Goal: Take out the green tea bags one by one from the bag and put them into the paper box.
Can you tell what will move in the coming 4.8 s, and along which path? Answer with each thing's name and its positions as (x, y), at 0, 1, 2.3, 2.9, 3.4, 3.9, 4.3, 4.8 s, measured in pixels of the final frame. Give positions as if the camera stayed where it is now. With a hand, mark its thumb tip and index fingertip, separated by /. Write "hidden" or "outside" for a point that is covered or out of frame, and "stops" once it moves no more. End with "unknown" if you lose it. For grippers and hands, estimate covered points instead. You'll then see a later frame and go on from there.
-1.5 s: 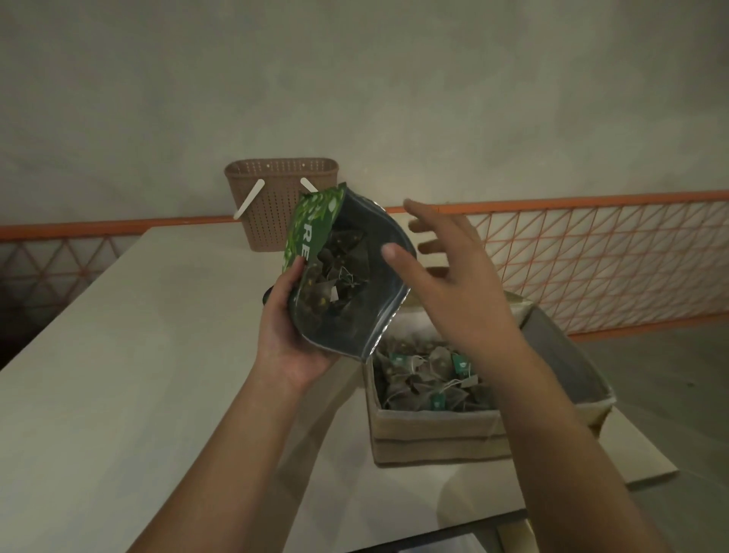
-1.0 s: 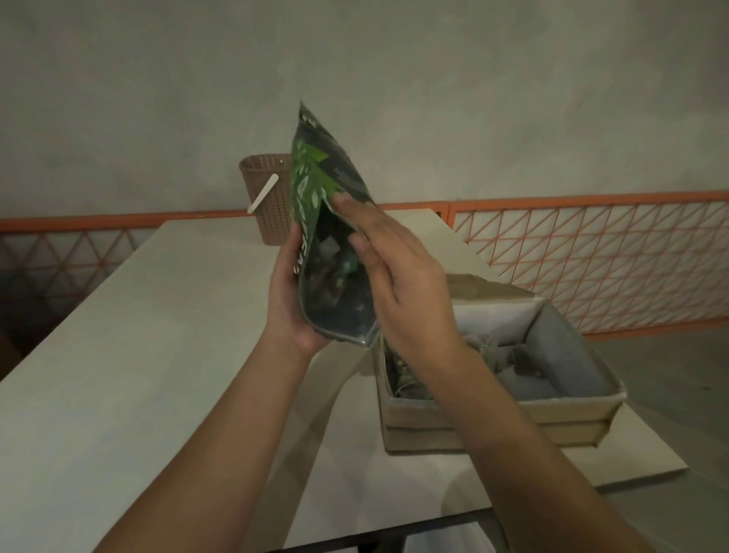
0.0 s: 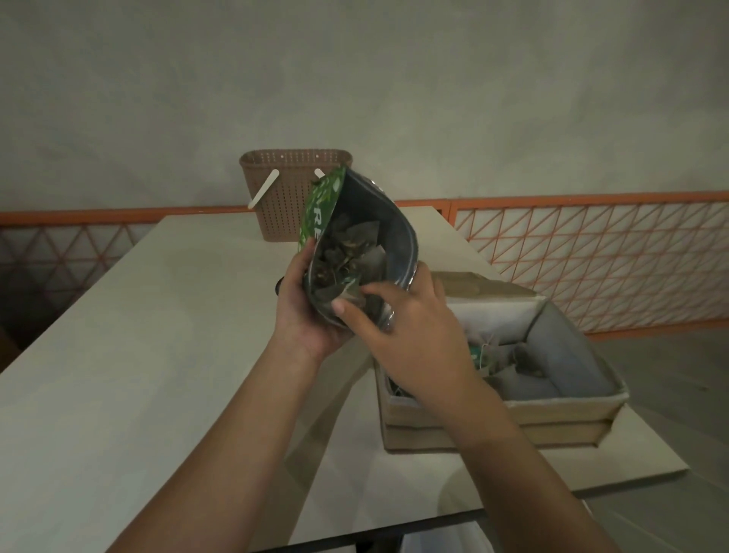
pyramid tea bag: hidden (342, 304) (459, 271) hidden hidden hidden hidden hidden
pyramid tea bag: hidden hidden (342, 305) hidden hidden (382, 263) (455, 263) hidden
pyramid tea bag: hidden (361, 241) (360, 249) (358, 249) (357, 257) (349, 250) (353, 252) hidden
left hand: (320, 242)/(368, 250) (324, 242)/(366, 244) (319, 246)/(362, 249) (316, 251)/(363, 250) (313, 249)/(352, 249) (316, 251)/(361, 252) (311, 249)/(355, 249) (316, 250)/(364, 251)
right hand: (337, 304)/(358, 293) (435, 289)/(440, 282) (477, 246)/(474, 234) (335, 306)/(347, 299) (333, 309)/(334, 290) (366, 250)/(364, 253) (462, 241)/(455, 232) (366, 260)/(361, 246)

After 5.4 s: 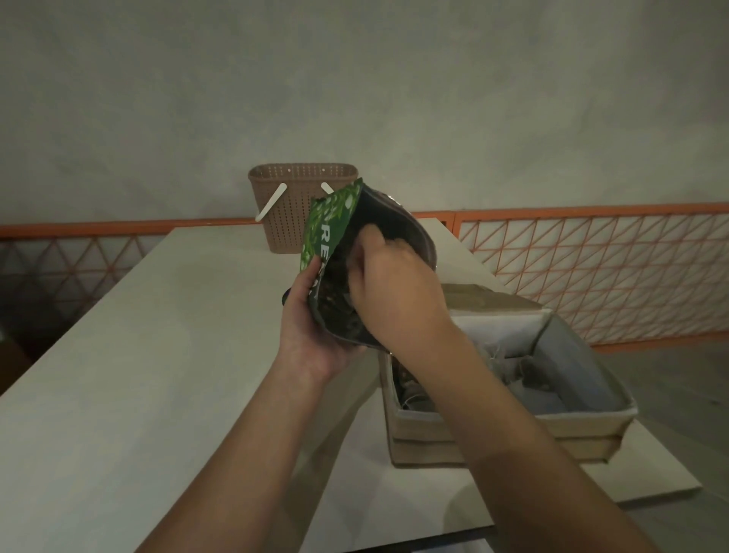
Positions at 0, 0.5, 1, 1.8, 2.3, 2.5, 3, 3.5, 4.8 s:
green foil tea pouch: (353, 251) (364, 259) stops
pyramid tea bag: hidden hidden (358, 244) (394, 283) (472, 373) hidden hidden hidden hidden
left hand: (323, 263)/(364, 261) (327, 257)/(367, 254) (329, 257)/(372, 257) stops
right hand: (353, 255)/(356, 238) (510, 200)/(518, 182) (466, 298)/(451, 289) (477, 237)/(481, 242) (487, 266)/(467, 277) (432, 333)/(421, 332) (478, 328)/(460, 330) (440, 277)/(436, 263) (598, 241)/(644, 229)

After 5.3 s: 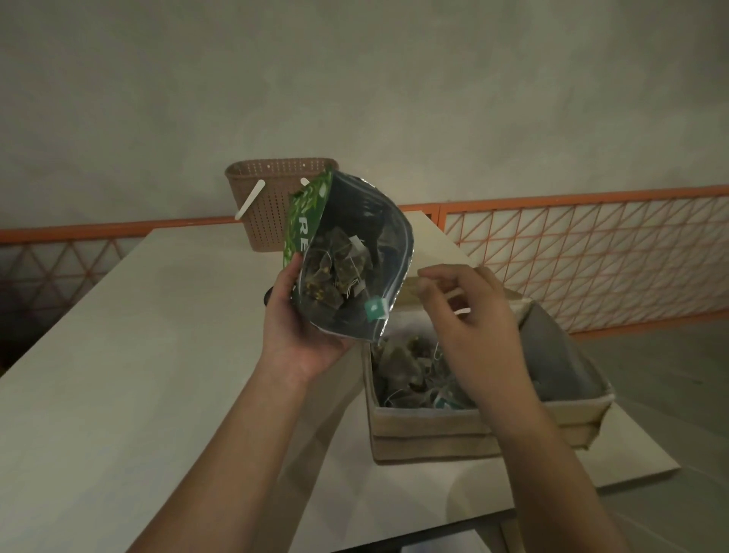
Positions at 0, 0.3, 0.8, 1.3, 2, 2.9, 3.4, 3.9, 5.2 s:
green foil tea pouch: (347, 254) (351, 253) (351, 251) (351, 249) (347, 250) (326, 256) (339, 247) (346, 244) (348, 252)
pyramid tea bag: (352, 266) (354, 269) (360, 275) (449, 374) hidden hidden hidden hidden hidden
pyramid tea bag: (323, 300) (325, 297) (326, 298) (353, 316) (437, 300) hidden hidden hidden hidden
pyramid tea bag: hidden hidden hidden hidden hidden hidden (319, 286) (327, 293) (460, 316)
left hand: (306, 256)/(357, 255) (306, 257)/(358, 258) (308, 257)/(353, 255) (307, 256)/(353, 255) (305, 257)/(355, 255) (299, 239)/(349, 239) (302, 242)/(351, 239) (309, 248)/(356, 247) (310, 250)/(349, 248)
right hand: (421, 283)/(419, 273) (361, 319)/(380, 282) (433, 248)/(442, 244) (461, 287)/(465, 272) (430, 293)/(440, 303) (366, 242)/(358, 207) (400, 241)/(402, 198) (347, 285)/(367, 268) (436, 311)/(435, 302)

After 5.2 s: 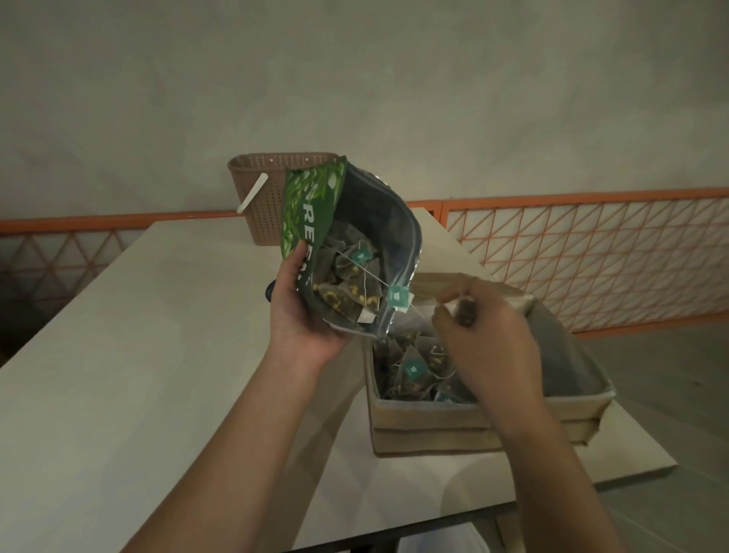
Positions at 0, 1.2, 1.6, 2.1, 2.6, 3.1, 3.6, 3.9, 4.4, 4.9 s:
pyramid tea bag: (331, 262) (446, 333) (447, 376) hidden hidden hidden hidden hidden hidden hidden
pyramid tea bag: hidden hidden hidden hidden hidden hidden hidden (357, 278) (367, 300) (443, 303)
pyramid tea bag: (336, 302) (342, 304) (338, 303) (338, 305) (339, 304) (341, 305) (340, 306) (342, 307) (341, 305) (369, 318)
right hand: (439, 306)/(437, 296) (484, 229)/(485, 224) (471, 257)/(443, 283) (410, 386)/(396, 354) (425, 320)/(431, 309) (401, 293)/(399, 274) (365, 302)/(373, 296) (366, 303)/(377, 295) (407, 242)/(409, 231) (480, 233)/(469, 236)

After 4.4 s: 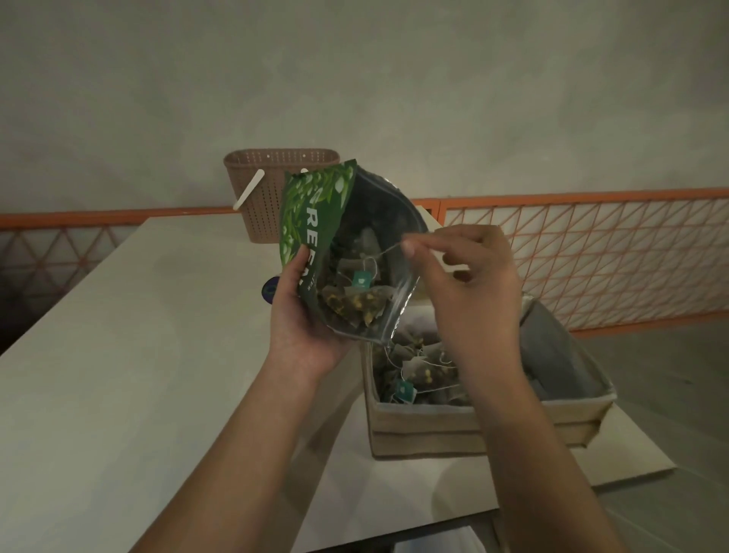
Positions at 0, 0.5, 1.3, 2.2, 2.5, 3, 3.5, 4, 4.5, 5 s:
pyramid tea bag: (367, 301) (445, 305) hidden hidden hidden hidden hidden hidden hidden hidden
pyramid tea bag: (339, 306) (367, 319) (410, 300) hidden hidden hidden hidden hidden hidden hidden
pyramid tea bag: hidden (359, 273) (352, 272) (357, 274) (364, 278) (454, 254) hidden hidden hidden hidden
pyramid tea bag: hidden hidden hidden hidden hidden (339, 302) (339, 302) (344, 295) (364, 309) (525, 264)
left hand: (312, 247)/(360, 247) (314, 248)/(356, 246) (304, 248)/(346, 247) (306, 249)/(352, 247) (311, 250)/(353, 248) (304, 252)/(349, 248) (307, 252)/(351, 247) (308, 251)/(356, 248) (310, 247)/(357, 242) (307, 243)/(350, 236)
right hand: (408, 242)/(410, 231) (483, 234)/(472, 237) (401, 306)/(413, 299) (396, 297)/(411, 288) (357, 291)/(372, 259) (445, 264)/(457, 274) (414, 317)/(415, 323) (348, 305)/(366, 296) (356, 317)/(366, 314) (510, 261)/(540, 248)

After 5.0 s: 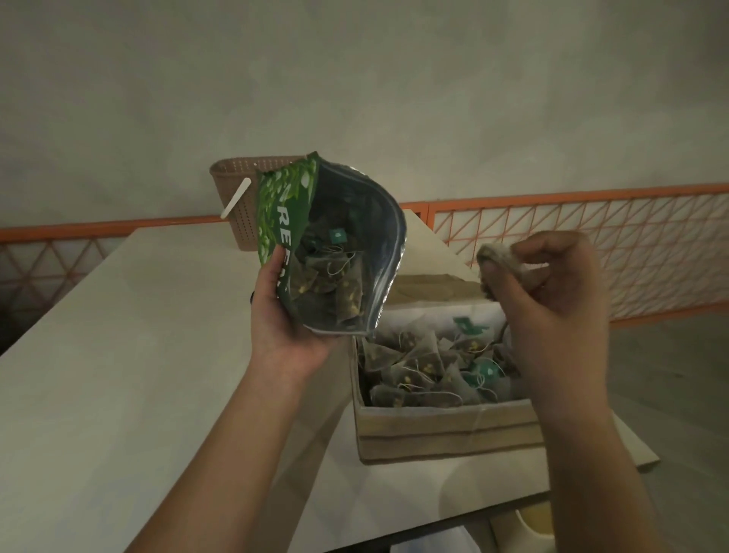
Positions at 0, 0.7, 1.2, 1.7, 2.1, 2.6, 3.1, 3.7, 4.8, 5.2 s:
green foil tea pouch: (330, 244) (365, 241) (359, 244) (354, 243) (354, 243) (357, 244) (354, 245) (353, 247) (348, 233) (352, 237)
pyramid tea bag: (350, 295) (382, 290) (430, 273) (558, 267) hidden hidden hidden hidden hidden hidden
pyramid tea bag: hidden hidden hidden (368, 248) (371, 253) (378, 257) (507, 304) hidden hidden hidden
left hand: (289, 250)/(334, 241) (319, 244)/(366, 241) (315, 246)/(359, 240) (311, 248)/(353, 237) (315, 247)/(356, 237) (321, 247)/(361, 244) (313, 250)/(351, 238) (314, 250)/(351, 237) (316, 223)/(364, 218) (321, 219)/(367, 221)
right hand: (486, 262)/(513, 248) (366, 303)/(395, 250) (414, 281)/(425, 276) (535, 277)/(550, 256) (444, 333)/(440, 298) (442, 257)/(443, 260) (514, 212)/(503, 221) (443, 342)/(451, 358) (410, 249)/(411, 217) (412, 251)/(414, 217)

